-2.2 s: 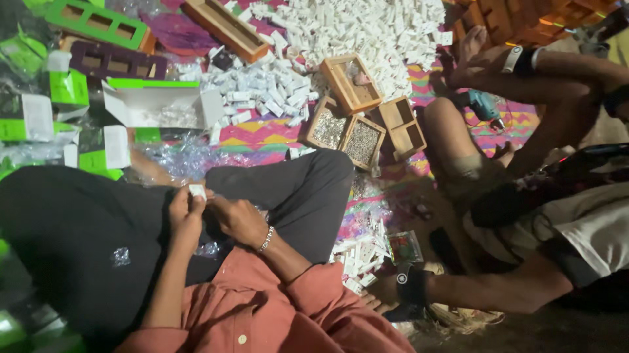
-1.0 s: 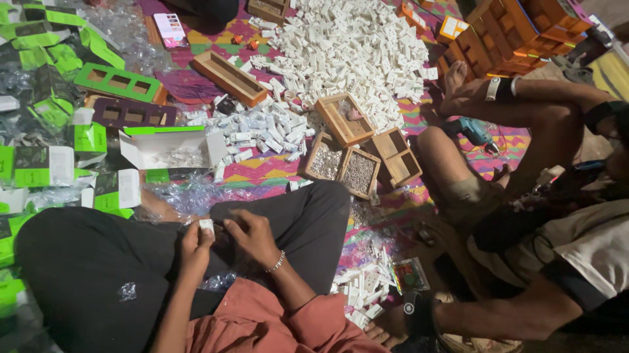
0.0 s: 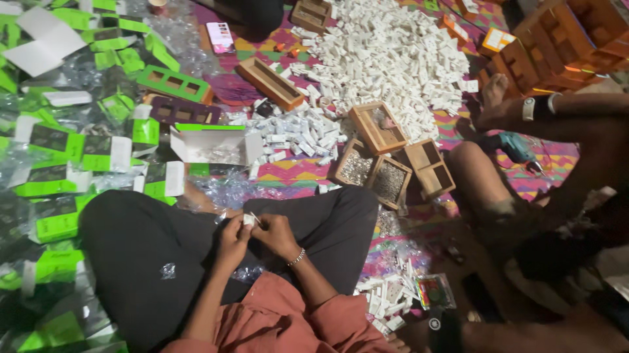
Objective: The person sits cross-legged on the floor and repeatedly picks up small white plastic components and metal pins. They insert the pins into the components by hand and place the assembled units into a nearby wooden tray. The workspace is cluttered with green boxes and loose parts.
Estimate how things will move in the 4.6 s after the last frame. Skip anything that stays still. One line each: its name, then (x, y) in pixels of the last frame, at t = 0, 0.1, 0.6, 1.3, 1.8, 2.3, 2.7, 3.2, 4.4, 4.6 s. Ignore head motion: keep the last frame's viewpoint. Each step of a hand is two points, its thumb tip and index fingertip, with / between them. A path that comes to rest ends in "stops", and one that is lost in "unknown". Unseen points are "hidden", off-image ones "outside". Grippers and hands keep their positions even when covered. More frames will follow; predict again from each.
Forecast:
small white plastic switch: (249, 220) (248, 219) (242, 218) (230, 223) (233, 223) (236, 223) (244, 228) (253, 226) (247, 230) (245, 227)
thin metal screwdriver: (257, 219) (257, 218) (253, 220) (242, 229) hidden hidden hidden hidden (273, 214) (270, 211)
left hand: (250, 223)/(251, 215) (249, 222)/(250, 214) (240, 221)/(245, 215) (237, 220)/(239, 218) (232, 221)/(234, 221) (241, 226)/(239, 220) (244, 225)/(240, 226) (248, 226)/(254, 221) (258, 230)/(254, 219) (253, 227)/(248, 215)
right hand: (252, 227)/(257, 223) (251, 226)/(257, 224) (249, 225)/(251, 221) (242, 234)/(244, 227) (240, 225)/(244, 227) (248, 217)/(251, 218) (251, 214)/(253, 214) (268, 202)/(265, 207) (260, 212)/(257, 221) (261, 212)/(256, 218)

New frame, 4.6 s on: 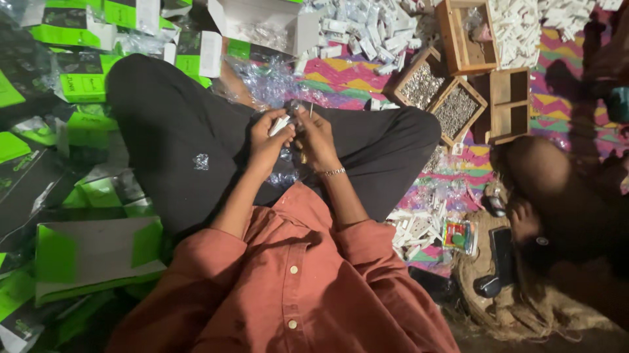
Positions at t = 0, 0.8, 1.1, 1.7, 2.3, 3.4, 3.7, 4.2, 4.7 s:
small white plastic switch: (280, 125) (284, 116) (283, 112) (266, 110) (309, 141) hidden hidden hidden hidden
thin metal screwdriver: (311, 112) (321, 78) hidden hidden hidden hidden hidden hidden hidden
left hand: (289, 126)/(285, 112) (287, 117)/(285, 110) (288, 119)/(290, 115) (260, 104)/(263, 100) (269, 109)/(286, 114) (290, 121)/(291, 118) (264, 106)/(270, 102) (266, 106)/(271, 106) (270, 110)/(279, 112)
right hand: (301, 112)/(295, 117) (311, 67)/(317, 58) (288, 111)/(288, 110) (300, 117)/(305, 122) (310, 155)/(312, 137) (317, 61)/(328, 60) (288, 124)/(289, 105) (293, 130)/(292, 121) (288, 137)/(284, 133)

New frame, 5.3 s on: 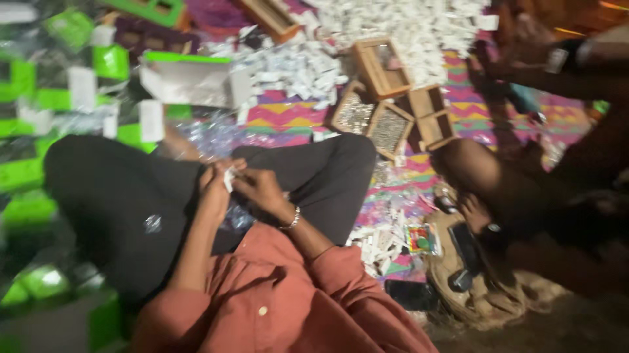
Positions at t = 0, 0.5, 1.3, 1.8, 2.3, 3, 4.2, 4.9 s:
small white plastic switch: (230, 178) (231, 170) (241, 171) (248, 173) (260, 162) (267, 169) (237, 163) (252, 174)
left hand: (216, 163)/(232, 160) (241, 171)/(237, 166) (234, 163)/(233, 152) (244, 161)/(243, 153) (257, 161)/(257, 149) (258, 175)/(262, 167) (225, 158)/(235, 161) (237, 162)/(245, 172)
right hand: (234, 182)/(239, 175) (237, 176)/(240, 171) (257, 162)/(254, 162) (252, 166)/(252, 163) (271, 149)/(273, 162) (282, 143)/(280, 154) (255, 157)/(260, 168) (248, 185)/(248, 176)

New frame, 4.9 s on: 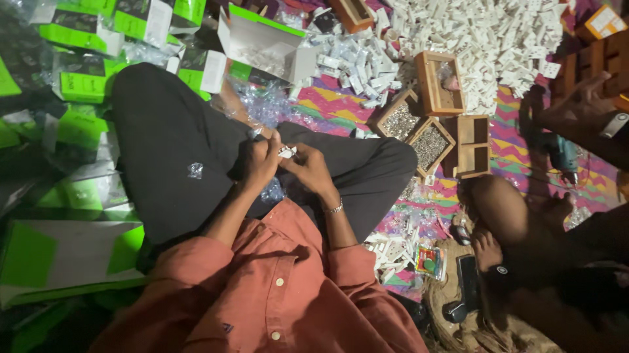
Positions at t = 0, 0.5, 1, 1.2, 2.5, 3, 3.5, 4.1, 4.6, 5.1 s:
thin metal screwdriver: hidden hidden hidden (206, 284) (236, 306) (269, 342) (229, 275) (310, 142) (304, 143) hidden
bunch of clear plastic wrappers: (272, 191) (272, 191) (272, 191) (272, 191) (272, 191) (272, 191) (272, 191) (272, 191) (288, 185) hidden
left hand: (277, 136)/(279, 148) (273, 134)/(280, 141) (257, 121)/(274, 130) (256, 118)/(275, 127) (264, 116)/(289, 121) unknown
right hand: (282, 161)/(283, 153) (397, 99)/(434, 87) (275, 175)/(276, 175) (208, 300)/(192, 286) (244, 336)/(220, 329) (275, 337)/(260, 331) (242, 285)/(228, 269) (298, 145)/(309, 142) (300, 149)/(304, 143) (312, 119)/(319, 111)

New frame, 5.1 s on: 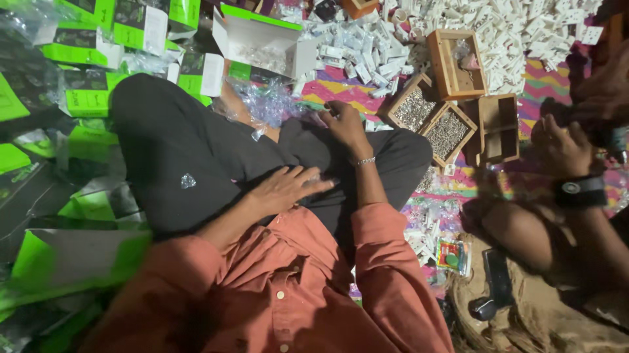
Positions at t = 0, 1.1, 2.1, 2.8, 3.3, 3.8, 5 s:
open green and white cardboard box: (261, 45) (261, 45) (265, 41) (311, 30) (558, 78) (595, 161) hidden
left hand: (296, 207)/(328, 184) (126, 139)/(134, 128) (111, 39)/(94, 24) (185, 98)/(177, 94) (173, 106)/(164, 102) (221, 141)/(212, 131) (157, 138)/(156, 137)
right hand: (322, 112)/(329, 104) (284, 114)/(297, 101) (258, 36)/(273, 39) (345, 40)/(342, 46) (542, 122)/(529, 123) (554, 179)/(551, 175) (373, 102)/(371, 108)

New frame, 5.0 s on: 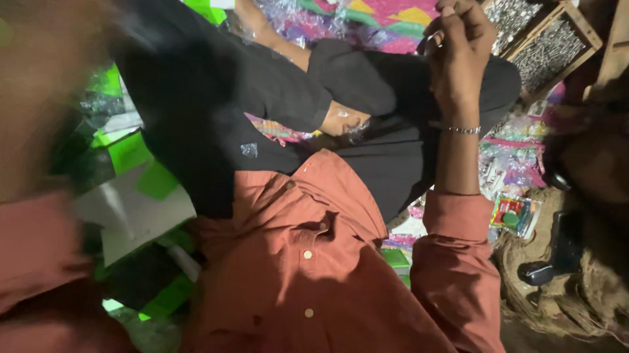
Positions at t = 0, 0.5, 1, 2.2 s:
thin metal screwdriver: (435, 38) hidden hidden (423, 22)
right hand: (449, 5)/(444, 15) (445, 12)/(442, 22) (426, 22)/(418, 35) (416, 21)/(409, 23)

